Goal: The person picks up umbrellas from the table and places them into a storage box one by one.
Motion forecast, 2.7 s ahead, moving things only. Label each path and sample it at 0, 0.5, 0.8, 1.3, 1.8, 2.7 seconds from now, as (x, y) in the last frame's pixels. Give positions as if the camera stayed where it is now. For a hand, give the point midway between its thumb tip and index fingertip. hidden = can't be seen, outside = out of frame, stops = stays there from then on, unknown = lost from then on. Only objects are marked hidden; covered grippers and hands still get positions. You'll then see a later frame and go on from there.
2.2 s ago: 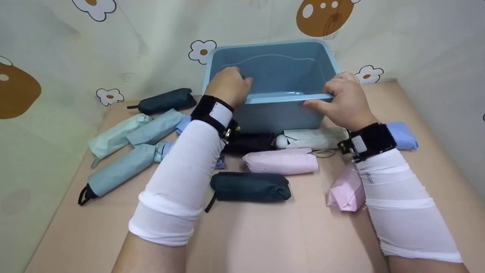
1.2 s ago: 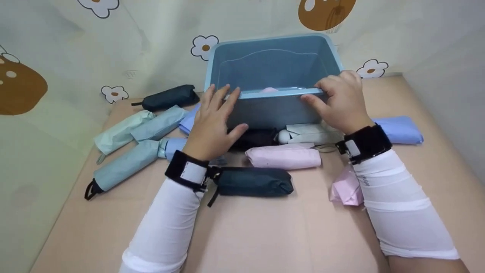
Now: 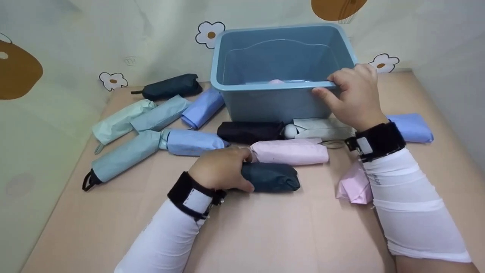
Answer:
dark teal folded umbrella: (260, 177) (261, 176) (262, 177) (266, 147) (243, 63) (239, 33)
left hand: (249, 178) (245, 177) (247, 174) (246, 156) (232, 80) (231, 42)

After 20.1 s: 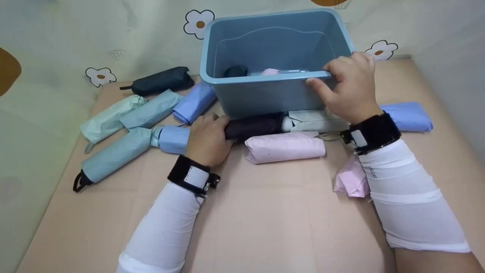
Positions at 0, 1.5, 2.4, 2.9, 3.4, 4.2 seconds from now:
black folded umbrella: (252, 127) (253, 122) (253, 129) (250, 118) (243, 108) (251, 30)
left hand: (230, 130) (232, 126) (235, 135) (232, 125) (224, 115) (237, 58)

